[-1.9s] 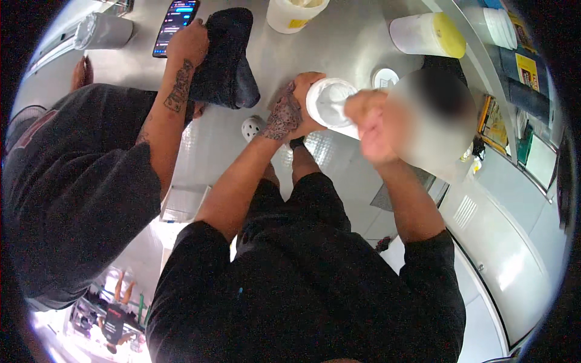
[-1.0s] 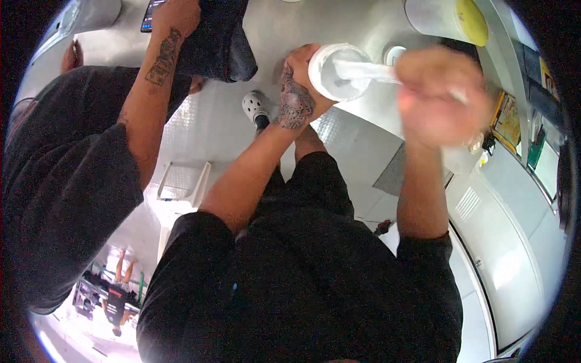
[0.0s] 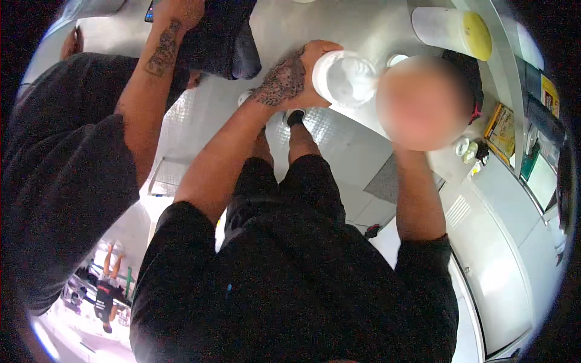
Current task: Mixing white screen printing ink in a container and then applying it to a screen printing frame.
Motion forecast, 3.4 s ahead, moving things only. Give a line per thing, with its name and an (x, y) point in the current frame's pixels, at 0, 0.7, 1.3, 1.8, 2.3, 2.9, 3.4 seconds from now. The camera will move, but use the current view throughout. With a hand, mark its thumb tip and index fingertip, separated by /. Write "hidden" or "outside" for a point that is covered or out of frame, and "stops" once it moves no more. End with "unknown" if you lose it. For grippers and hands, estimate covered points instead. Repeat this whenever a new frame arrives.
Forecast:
white plastic ink container: (343, 79) (334, 80) (320, 72) (329, 83) (299, 82) (314, 85) (299, 88)
white ink spatula: (369, 83) (347, 91) (339, 64) (343, 76) (339, 80) (334, 86) hidden
left hand: (334, 100)/(337, 47) (328, 105)/(331, 43) (338, 103)/(313, 44) (340, 114)/(302, 49) (331, 106)/(314, 37) (324, 125)/(292, 49) (331, 113)/(319, 40)
right hand: (431, 107)/(415, 114) (394, 120)/(397, 120) (388, 18)/(380, 35) (406, 46)/(393, 66) (376, 72)/(366, 82) (401, 71)/(374, 78) (353, 74)/(342, 87)

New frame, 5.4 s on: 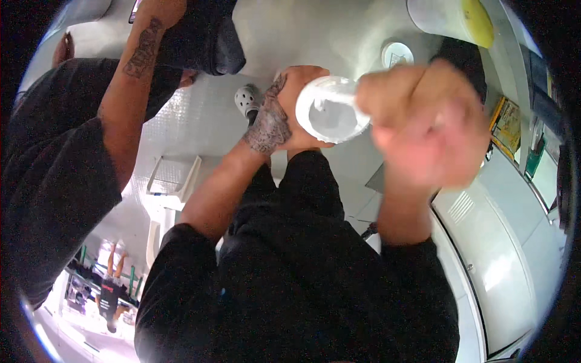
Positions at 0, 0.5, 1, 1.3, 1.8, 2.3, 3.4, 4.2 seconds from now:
white plastic ink container: (330, 110) (340, 123) (362, 137) (358, 133) (359, 135) (366, 125) (340, 113) (323, 95)
white ink spatula: (345, 97) (361, 138) (403, 154) (387, 170) (393, 160) (410, 148) (355, 144) (322, 102)
left hand: (326, 137)/(322, 73) (342, 148)/(338, 81) (355, 161)/(362, 100) (350, 159)/(357, 98) (361, 164)/(359, 103) (363, 152)/(365, 96) (339, 144)/(338, 84) (330, 125)/(326, 68)
right hand: (401, 140)/(382, 140) (435, 177)/(407, 172) (470, 204)/(447, 195) (430, 213)/(419, 207) (444, 192)/(432, 190) (462, 174)/(446, 180) (400, 182)/(392, 175) (427, 129)/(405, 131)

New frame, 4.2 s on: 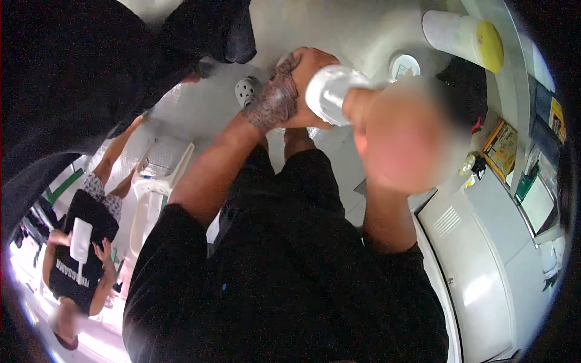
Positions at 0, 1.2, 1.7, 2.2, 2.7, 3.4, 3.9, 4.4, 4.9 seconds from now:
white plastic ink container: (330, 94) (318, 71) (348, 65) (321, 69) (363, 74) (332, 78) (350, 86) (307, 78) (361, 67)
white ink spatula: (336, 100) hidden (380, 41) (384, 56) (386, 71) (376, 79) (368, 85) (374, 79) (379, 74)
left hand: (333, 126)/(337, 69) (327, 106)/(326, 24) (358, 114)/(327, 31) (341, 112)/(331, 17) (373, 133)/(339, 47) (345, 124)/(357, 50) (361, 136)/(327, 52) (340, 116)/(311, 30) (355, 124)/(323, 47)
right hand: (436, 142)/(412, 141) (405, 22)/(369, 65) (485, 22)/(455, 40) (459, 58)/(417, 81) (477, 58)/(456, 60) (451, 64)/(425, 80) (491, 62)/(456, 83) (356, 128)/(381, 104) (482, 59)/(471, 66)

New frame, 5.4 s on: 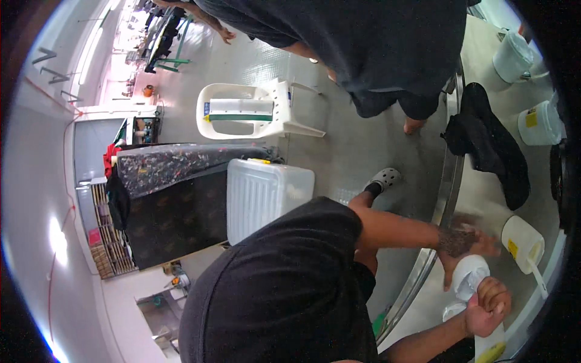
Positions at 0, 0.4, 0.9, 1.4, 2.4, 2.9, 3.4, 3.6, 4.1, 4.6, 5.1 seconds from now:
white plastic ink container: (469, 277) (470, 272) (451, 291) (419, 279) (282, 141) (254, 92) (221, 72) (205, 65) (191, 65) (204, 21) (194, 9)
white ink spatula: (476, 289) (480, 301) (468, 331) (421, 329) (204, 122) (191, 75) (174, 65) (163, 66) (164, 36) (166, 19) (168, 7)
left hand: (441, 288)/(492, 252) (451, 292)/(478, 265) (428, 304)/(469, 272) (395, 290)/(444, 257) (288, 167)/(271, 111) (265, 109)/(241, 79) (230, 80)/(211, 68) (217, 69)/(196, 59) (203, 60)/(184, 61) (211, 18)/(198, 21) (198, 8)/(190, 12)
right hand: (500, 308)/(490, 311) (499, 356)/(486, 356) outside outside (191, 85)/(211, 109) (184, 44)/(198, 55) (165, 47)/(176, 51) (156, 56)/(168, 59) (153, 44)/(161, 44) (175, 6)/(180, 6) outside

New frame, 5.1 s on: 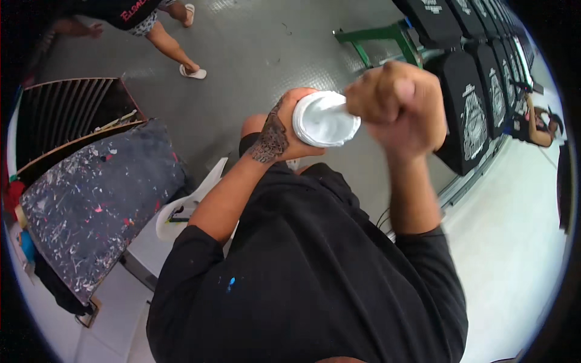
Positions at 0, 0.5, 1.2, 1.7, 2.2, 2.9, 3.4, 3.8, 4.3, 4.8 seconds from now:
white plastic ink container: (325, 119) outside hidden hidden hidden hidden hidden hidden hidden hidden
white ink spatula: (338, 109) outside hidden hidden hidden hidden hidden hidden hidden hidden
left hand: (325, 148)/(315, 92) outside unknown

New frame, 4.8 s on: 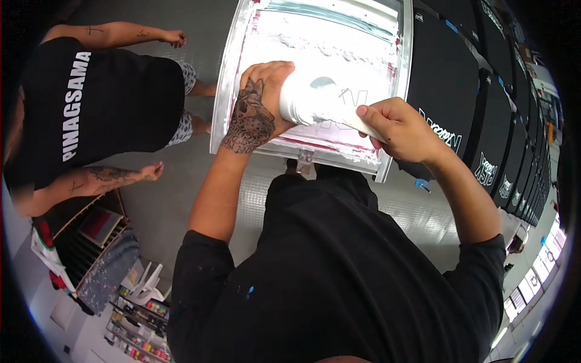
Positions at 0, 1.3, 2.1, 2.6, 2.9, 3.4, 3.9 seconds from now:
white plastic ink container: (307, 99) (238, 121) (221, 142) (201, 121) (205, 109) (227, 128) (250, 234)
white ink spatula: (356, 123) (367, 63) (389, 92) (299, 43) (305, 41) (361, 56) (387, 69)
left hand: (305, 114)/(295, 66) (264, 134)/(212, 107) (240, 164)/(205, 117) (217, 142)/(192, 98) (218, 129)/(194, 90) (245, 154)/(215, 108) (271, 247)/(232, 222)
right hand: (360, 108)/(374, 142) (394, 78)/(398, 76) (388, 129)/(397, 123) (297, 73)/(305, 75) (313, 70)/(319, 64) (367, 76)/(373, 78) (391, 90)/(396, 86)

